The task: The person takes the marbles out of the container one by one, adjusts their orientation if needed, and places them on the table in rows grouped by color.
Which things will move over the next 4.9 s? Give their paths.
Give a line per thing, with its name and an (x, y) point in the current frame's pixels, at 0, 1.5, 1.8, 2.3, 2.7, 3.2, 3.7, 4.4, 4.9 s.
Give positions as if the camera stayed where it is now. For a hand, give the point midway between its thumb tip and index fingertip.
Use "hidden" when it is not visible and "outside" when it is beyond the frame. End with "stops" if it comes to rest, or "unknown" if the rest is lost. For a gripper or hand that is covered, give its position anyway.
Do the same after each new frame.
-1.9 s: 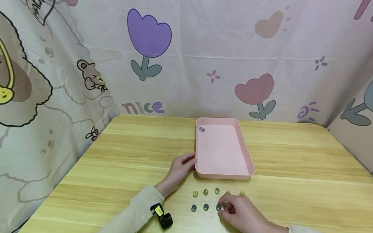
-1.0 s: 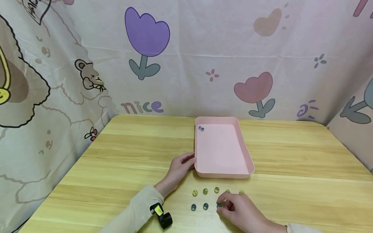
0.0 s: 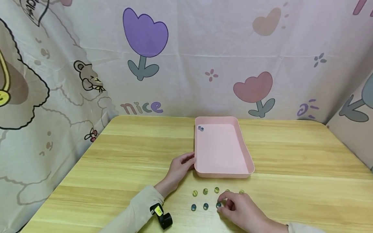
right hand: (214, 210) (219, 154) (219, 142) (214, 134) (210, 130) (206, 124) (200, 127) (198, 130) (198, 131)

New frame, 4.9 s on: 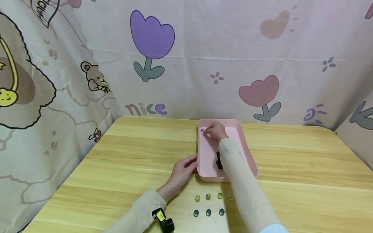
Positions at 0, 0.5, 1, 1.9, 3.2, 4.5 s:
dark blue glass marble: (204, 133) (204, 131) (209, 129) (226, 125) (228, 140) (229, 156)
right hand: (202, 133) (203, 129) (210, 115) (222, 126) (223, 142) (225, 159)

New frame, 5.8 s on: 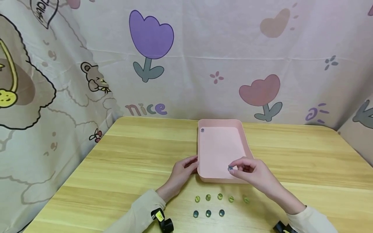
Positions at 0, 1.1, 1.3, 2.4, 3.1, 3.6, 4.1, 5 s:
dark blue glass marble: (230, 168) (236, 189) (238, 191) (236, 212) (233, 210) (233, 211) stops
right hand: (227, 172) (234, 193) (236, 195) (231, 218) (227, 216) (228, 218) stops

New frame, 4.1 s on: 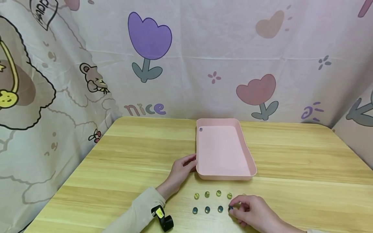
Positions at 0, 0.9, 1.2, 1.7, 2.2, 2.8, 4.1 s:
right hand: (226, 214) (228, 215) (232, 216) (235, 209) (228, 169) (222, 143) (200, 123)

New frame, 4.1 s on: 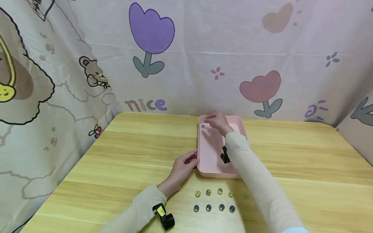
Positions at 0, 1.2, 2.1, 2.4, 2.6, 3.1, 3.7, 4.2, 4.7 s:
dark blue glass marble: (203, 126) (201, 126) (203, 123) (204, 122) (203, 122) (207, 120) (207, 122) (219, 124) (227, 130)
right hand: (202, 120) (199, 125) (200, 122) (201, 121) (200, 121) (207, 122) (207, 123) (217, 125) (225, 131)

